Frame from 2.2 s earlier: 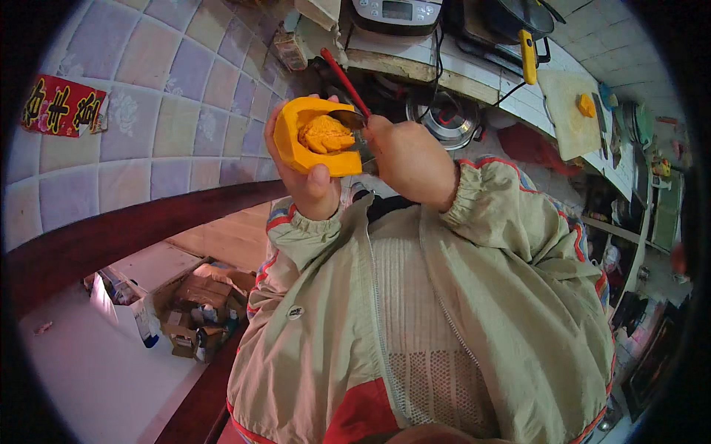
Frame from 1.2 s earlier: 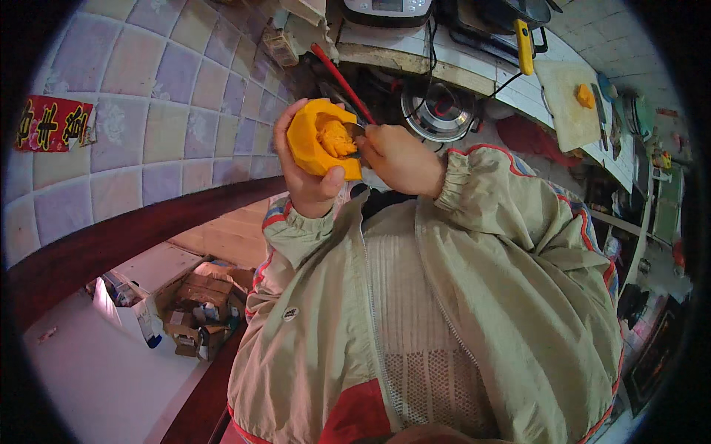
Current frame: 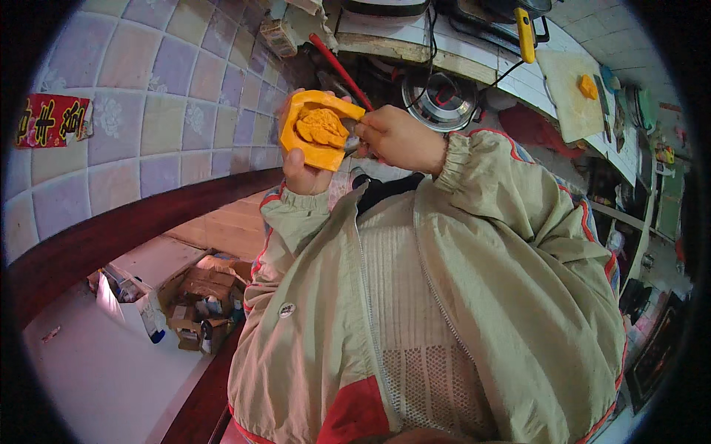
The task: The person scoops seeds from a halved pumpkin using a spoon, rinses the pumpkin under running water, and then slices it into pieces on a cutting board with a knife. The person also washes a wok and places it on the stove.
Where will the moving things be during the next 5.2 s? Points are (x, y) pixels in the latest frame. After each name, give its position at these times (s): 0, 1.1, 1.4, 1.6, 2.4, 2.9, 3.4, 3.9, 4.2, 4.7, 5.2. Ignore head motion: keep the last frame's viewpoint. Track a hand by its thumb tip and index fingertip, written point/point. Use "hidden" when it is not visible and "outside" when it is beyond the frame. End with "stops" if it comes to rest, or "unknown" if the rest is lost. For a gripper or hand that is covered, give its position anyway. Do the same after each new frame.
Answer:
hollow pumpkin piece: hidden (330, 123) (348, 124) (349, 120) (366, 111) (360, 112) (358, 118) (361, 130) (354, 127) (344, 166) (304, 167)
metal spoon: (353, 142) (366, 128) (382, 126) (391, 120) (399, 111) (384, 116) hidden hidden hidden hidden hidden
clump of pumpkin pulp and seeds: hidden (336, 126) (356, 126) (356, 125) (373, 116) (367, 117) (363, 121) (363, 133) (357, 130) (342, 164) (341, 119)
right hand: (359, 132)/(364, 148) (384, 126)/(384, 116) (391, 127)/(396, 126) (411, 118)/(415, 120) (400, 114)/(412, 120) (390, 129)/(391, 128) (388, 134)/(390, 127) (384, 143)/(383, 138) (373, 135)/(371, 139) (353, 164)/(351, 161) (352, 125)/(351, 120)

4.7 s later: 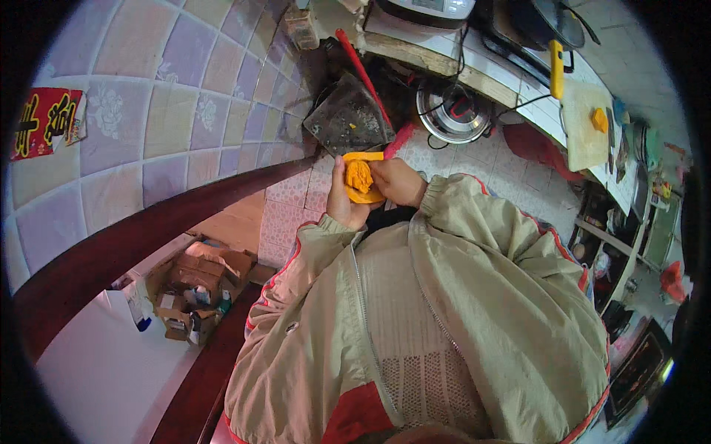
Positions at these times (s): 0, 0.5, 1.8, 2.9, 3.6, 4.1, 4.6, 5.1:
hollow pumpkin piece: (362, 179) (318, 174) (382, 156) (373, 159) (370, 162) (365, 152) (361, 155) (347, 160)
metal spoon: hidden hidden (395, 151) (379, 143) (380, 148) (386, 173) (364, 156) (348, 156)
clump of pumpkin pulp and seeds: (359, 175) (359, 124) hidden hidden hidden hidden hidden hidden
left hand: (333, 159)/(365, 153) (287, 168)/(320, 156) (358, 134)/(385, 130) (343, 137)/(378, 132) (341, 138)/(369, 128) (362, 154)/(364, 127) (332, 137)/(360, 129) (319, 132)/(353, 134)
right hand: (370, 178)/(368, 173) (365, 130)/(364, 124) (400, 168)/(391, 152) (394, 166)/(395, 154) (388, 163)/(387, 155) (372, 168)/(382, 182) (364, 163)/(364, 170) (351, 161)/(357, 175)

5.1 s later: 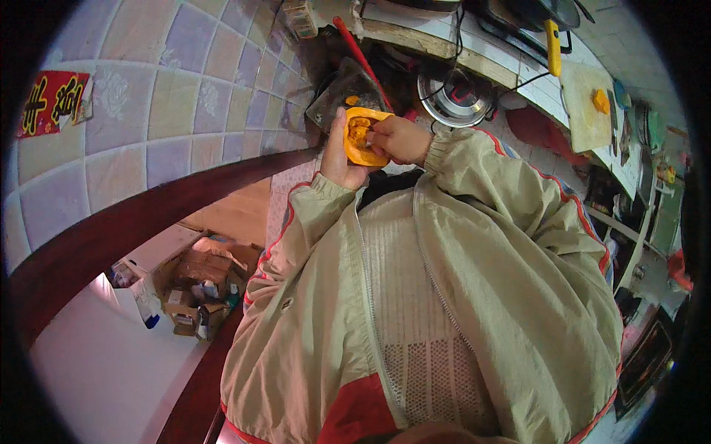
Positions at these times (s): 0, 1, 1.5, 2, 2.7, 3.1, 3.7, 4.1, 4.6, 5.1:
hollow pumpkin piece: (363, 138) (360, 145) (351, 148) (325, 144) (344, 131) (363, 137) (360, 134) (358, 132) (335, 117) (331, 120)
metal spoon: (364, 134) (366, 141) (366, 145) (369, 122) (345, 118) (363, 132) (374, 124) (369, 125) (354, 123) (345, 125)
left hand: (336, 111)/(368, 113) (336, 117)/(374, 127) (327, 125)/(367, 129) (297, 137)/(317, 131) (308, 117)/(349, 105) (331, 115)/(374, 110) (327, 118)/(357, 107) (347, 119)/(356, 108) (340, 114)/(336, 104) (311, 120)/(326, 99)
right hand: (367, 139)/(374, 153) (371, 145)/(371, 143) (372, 141)/(374, 149) (377, 125)/(379, 127) (364, 131)/(365, 123) (390, 151)/(378, 137) (395, 140)/(393, 127) (379, 148)/(377, 144) (357, 142)/(359, 141) (352, 137)/(353, 145)

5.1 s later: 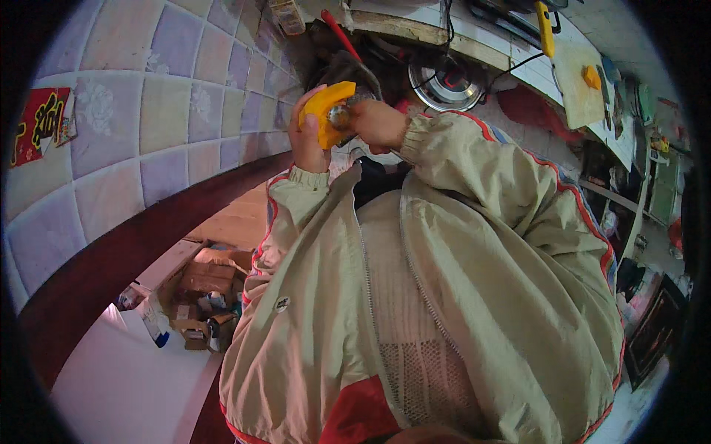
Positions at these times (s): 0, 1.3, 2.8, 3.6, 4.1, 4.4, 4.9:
hollow pumpkin piece: (325, 112) (321, 113) (579, 144) (598, 110) stops
square pumpkin piece: (591, 77) (591, 77) (591, 77) (585, 79) (624, 91) (651, 133) (630, 173)
metal spoon: (340, 117) hidden (556, 197) (583, 179) (608, 160) (626, 139) (604, 149)
left hand: (306, 114)/(318, 91) (307, 108)/(327, 106) (540, 128)/(538, 116) (566, 75)/(558, 58) (598, 72)/(593, 69) (614, 91)/(616, 85) (586, 165)/(579, 115)
right hand: (348, 128)/(349, 136) (348, 132)/(348, 125) (556, 194)/(553, 193) (583, 175)/(580, 175) (609, 159)/(606, 158) (627, 142)/(624, 145) (606, 156)/(605, 152)

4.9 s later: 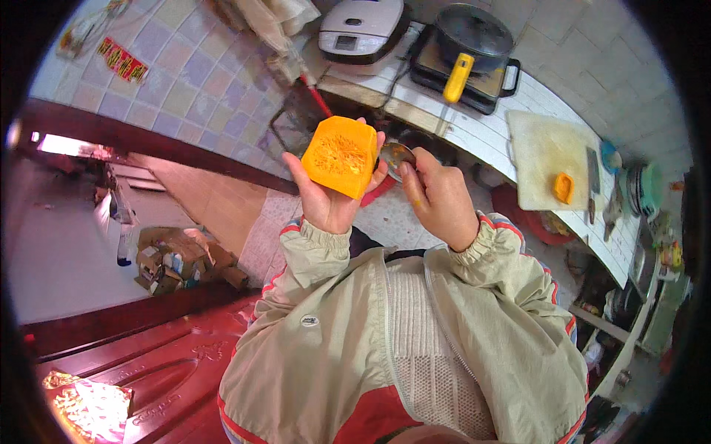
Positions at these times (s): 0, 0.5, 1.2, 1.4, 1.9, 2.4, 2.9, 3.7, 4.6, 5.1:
square pumpkin piece: (340, 157) (167, 137) (160, 105) (168, 106) (149, 101) (153, 97) (153, 99) (158, 113) (190, 86) (190, 88)
metal spoon: (400, 161) (249, 125) (241, 98) (235, 93) (221, 91) (225, 88) (222, 91) hidden (261, 90) (241, 64)
left hand: (280, 153)/(341, 118) (179, 158)/(204, 116) (188, 124)/(200, 98) (202, 125)/(216, 99) (176, 117)/(196, 86) (192, 109)/(208, 82) (199, 107)/(214, 80) (200, 101)/(238, 93) (208, 95)/(220, 77) (207, 89)/(236, 75)
right hand: (403, 171)/(414, 170) (252, 136)/(260, 132) (250, 114)/(252, 104) (244, 108)/(245, 99) (228, 99)/(228, 93) (230, 96)/(234, 92) (233, 101)/(231, 89) (237, 114)/(235, 106) (256, 82)/(254, 87) (244, 70)/(249, 63)

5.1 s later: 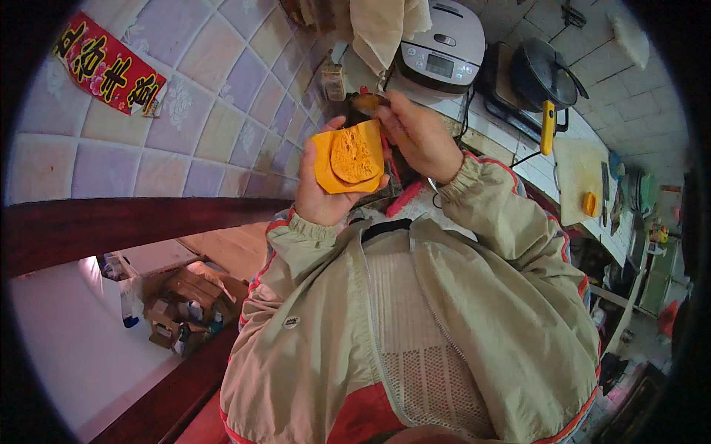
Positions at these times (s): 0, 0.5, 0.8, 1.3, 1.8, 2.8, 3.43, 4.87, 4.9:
square pumpkin piece: (349, 157) (343, 151) (343, 153) (339, 153) (342, 157) (341, 155) (344, 152) (335, 155) (335, 156)
metal spoon: (372, 105) (364, 118) (362, 121) (368, 124) (364, 128) (367, 144) (369, 150) (374, 193) (374, 192)
left hand: (304, 139)/(344, 118) (321, 157)/(338, 111) (326, 161)/(340, 114) (338, 179)/(328, 110) (339, 179)/(333, 117) (326, 152)/(332, 121) (331, 151)/(337, 122) (322, 156)/(322, 131) (324, 156)/(323, 131)
right hand: (383, 118)/(387, 107) (388, 140)/(395, 134) (379, 142)/(389, 138) (388, 146)/(397, 141) (380, 147)/(389, 143) (376, 160)/(383, 156) (371, 162)/(376, 170) (378, 191)/(376, 176) (379, 191)/(376, 176)

